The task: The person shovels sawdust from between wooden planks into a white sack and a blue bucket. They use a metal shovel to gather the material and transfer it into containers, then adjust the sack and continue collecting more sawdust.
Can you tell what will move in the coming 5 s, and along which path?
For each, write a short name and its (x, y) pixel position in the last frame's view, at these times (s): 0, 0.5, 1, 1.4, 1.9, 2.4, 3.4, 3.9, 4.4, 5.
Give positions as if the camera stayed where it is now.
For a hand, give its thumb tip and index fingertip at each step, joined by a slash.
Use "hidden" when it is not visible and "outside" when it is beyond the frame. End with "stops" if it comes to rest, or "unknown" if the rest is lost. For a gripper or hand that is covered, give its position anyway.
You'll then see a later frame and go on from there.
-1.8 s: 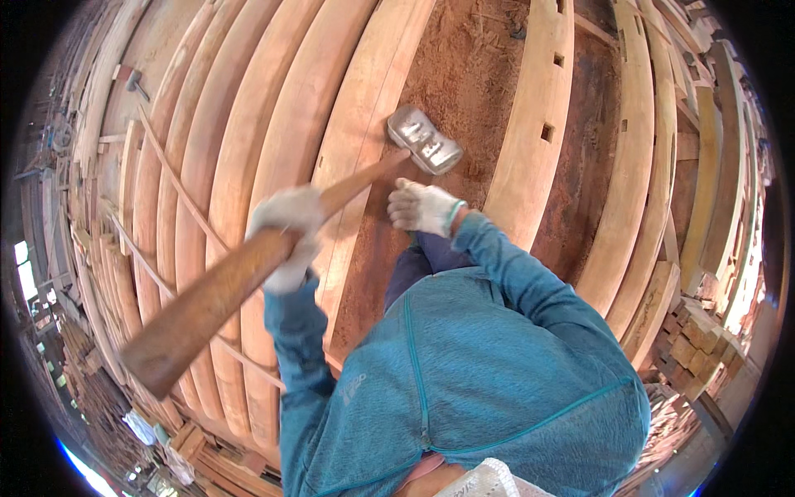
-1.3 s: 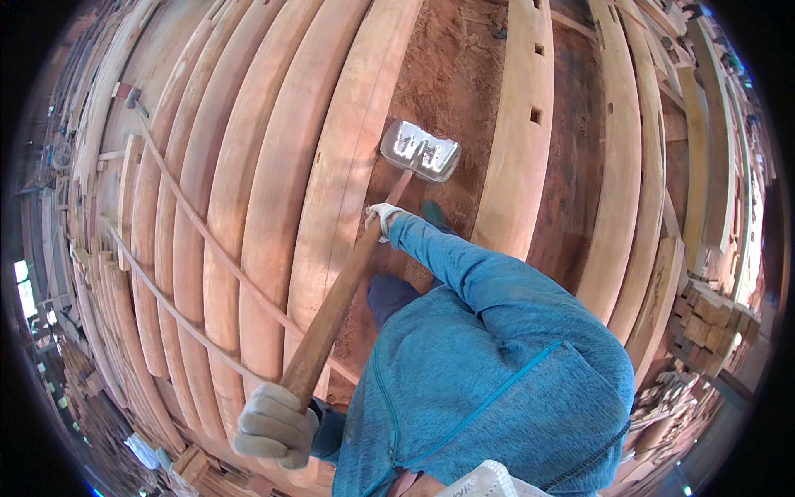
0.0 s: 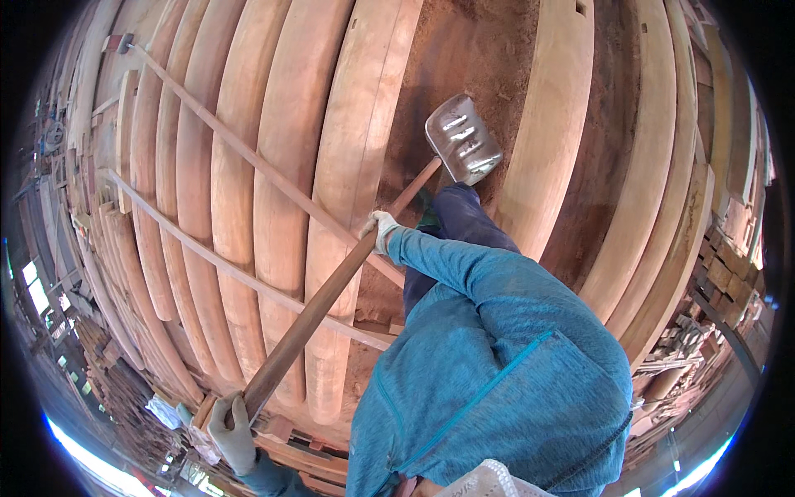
metal shovel with wooden handle: (395, 211) (433, 162) (480, 105) (487, 64) (422, 195) (382, 250) (441, 179) (449, 159) (466, 120) (455, 135)
left hand: (240, 404)/(241, 400) (337, 371)/(316, 360) (430, 264)/(408, 257) (472, 235)/(457, 224) (336, 413)/(321, 403) (250, 425)/(235, 414) (304, 320)/(290, 308) (311, 286)/(297, 278) (390, 275)/(373, 271) (411, 356)/(398, 353)
right hand: (371, 211)/(374, 215) (404, 191)/(405, 193) (454, 121)/(451, 131) (468, 88)/(466, 96) (379, 248)/(378, 252) (322, 284)/(319, 288) (395, 200)/(393, 202) (405, 177)/(404, 180) (439, 146)/(435, 150) (430, 193)/(432, 198)

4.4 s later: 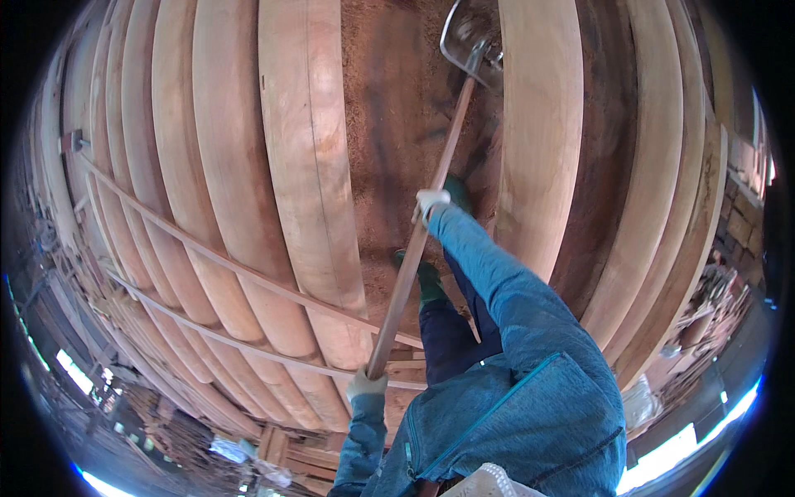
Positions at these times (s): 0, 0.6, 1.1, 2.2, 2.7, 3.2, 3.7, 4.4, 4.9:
metal shovel with wooden handle: (446, 162) (433, 191) (422, 244) (426, 46) (444, 119) outside outside outside outside
left hand: (382, 372)/(366, 365) (416, 430)/(405, 425) (431, 453)/(422, 449) (438, 369)/(402, 348) (408, 437)/(384, 423) outside outside (427, 103)/(401, 109) (420, 91)/(404, 97)
right hand: (418, 194)/(415, 200) (414, 268)/(418, 270) (419, 340)/(421, 343) (411, 126)/(412, 131) (411, 219)/(406, 224) outside outside outside outside

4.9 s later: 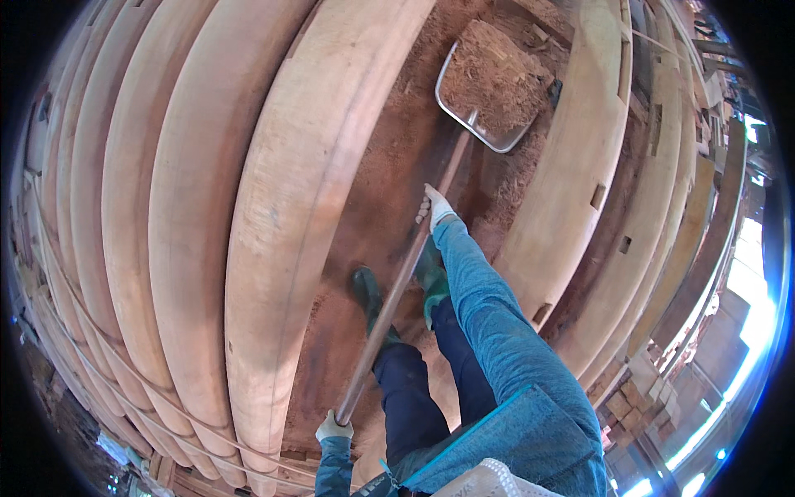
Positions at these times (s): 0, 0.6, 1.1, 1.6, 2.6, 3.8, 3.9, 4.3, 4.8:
metal shovel with wooden handle: (443, 186) (459, 246) (549, 321) (659, 200) hidden hidden hidden hidden hidden
left hand: (347, 417)/(335, 413) (312, 480)/(292, 463) (234, 478)/(223, 472) (152, 399)/(136, 384) unknown
right hand: (426, 178)/(425, 193) (419, 270)/(422, 290) (512, 294)/(509, 312) (620, 177)/(623, 189) outside unknown

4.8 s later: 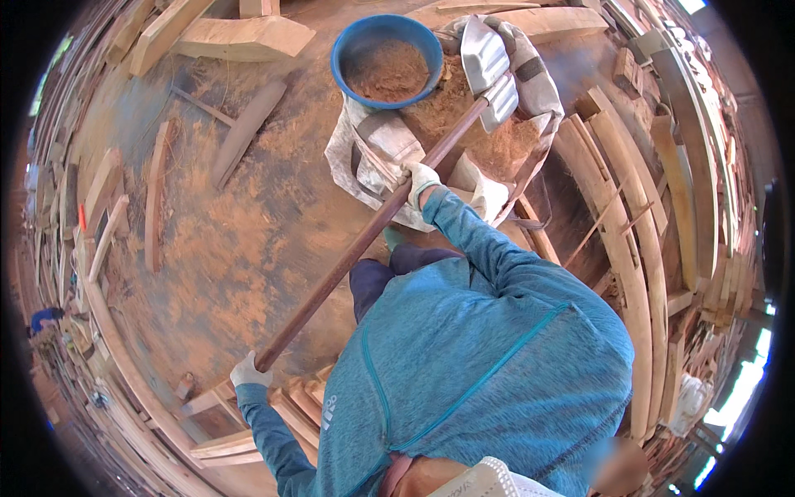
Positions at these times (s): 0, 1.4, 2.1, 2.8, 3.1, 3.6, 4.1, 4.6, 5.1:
metal shovel with wooden handle: (422, 170) (422, 326) (428, 424) (408, 383) (414, 367) (442, 373) (459, 372) stops
nested blue and green plastic basins: (386, 61) (386, 61) (386, 61) (386, 61) (386, 61) (386, 61) (386, 61) (389, 57) (425, 68)
left hand: (270, 368)/(257, 357) (245, 158)/(252, 146) (434, 302)/(442, 298) (424, 308)/(440, 302) (359, 268)/(362, 257) (359, 277)/(358, 270) (346, 135)/(343, 143) (351, 76)/(346, 77) (413, 124)/(411, 121)
right hand: (404, 165)/(405, 170) (425, 304)/(423, 306) (438, 397)/(436, 392) (425, 379)/(422, 374) (432, 360)/(427, 352) (449, 372)/(444, 368) (460, 307)/(460, 307) (398, 266)/(398, 269) (441, 91)/(446, 98)

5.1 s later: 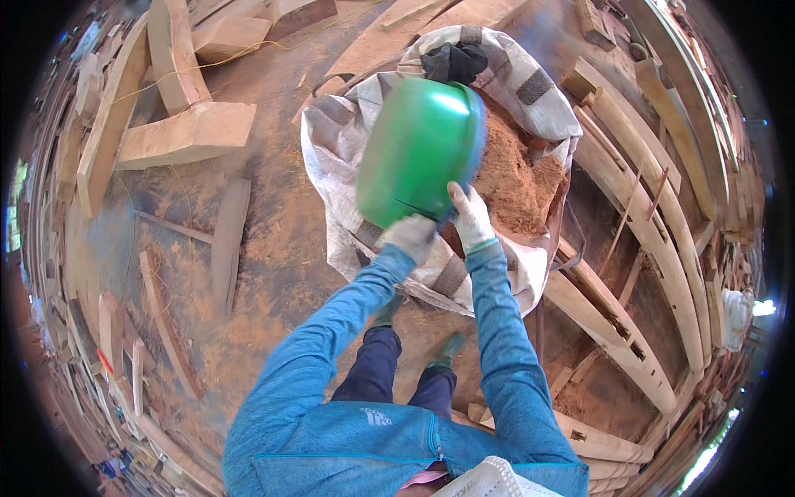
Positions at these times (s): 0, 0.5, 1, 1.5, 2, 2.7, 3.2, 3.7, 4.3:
nested blue and green plastic basins: (420, 154) (449, 198) (560, 279) (578, 435) (484, 481) (496, 460) (496, 460) (496, 460) hidden
large white woven sack: (447, 180) (447, 180) (447, 180) (447, 180) (447, 180) (447, 180) (447, 180) (454, 187) (460, 203)
left hand: (428, 234)/(424, 230) (426, 309)/(426, 293) outside outside (549, 473)/(548, 469) (428, 360)/(420, 353) (423, 351)/(418, 349) (511, 282)/(497, 249) (523, 291)/(515, 281)
right hand: (456, 189)/(458, 185) (506, 251)/(488, 231) (576, 336)/(569, 316) (551, 443)/(547, 437) (485, 469)/(479, 472) (509, 384)/(508, 389) (530, 264)/(525, 277) (558, 268)/(560, 265) (566, 281)/(574, 273)

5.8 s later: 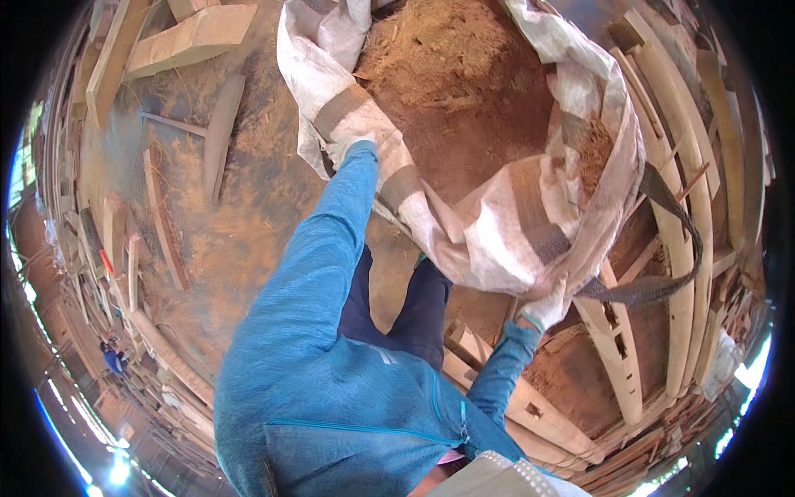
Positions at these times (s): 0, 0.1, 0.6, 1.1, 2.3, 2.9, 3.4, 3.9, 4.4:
large white woven sack: (462, 134) (465, 135) (457, 122) (450, 111) (431, 162) (426, 143) (432, 135) (440, 113) (437, 122)
left hand: (373, 128)/(344, 136) (355, 122)/(331, 137) (335, 116)/(327, 123) (346, 93)/(330, 109) (238, 167)/(239, 170) (235, 148)/(237, 149) (250, 140)/(248, 147) (243, 149)/(239, 159) (218, 182)/(218, 192)
right hand: (565, 275)/(569, 272) (563, 280)/(569, 277) (551, 282)/(553, 274) (543, 302)/(546, 289) (593, 283)/(591, 278) (558, 264)/(562, 262) (566, 284)/(571, 286) (527, 89)/(540, 73) (588, 41)/(598, 38)

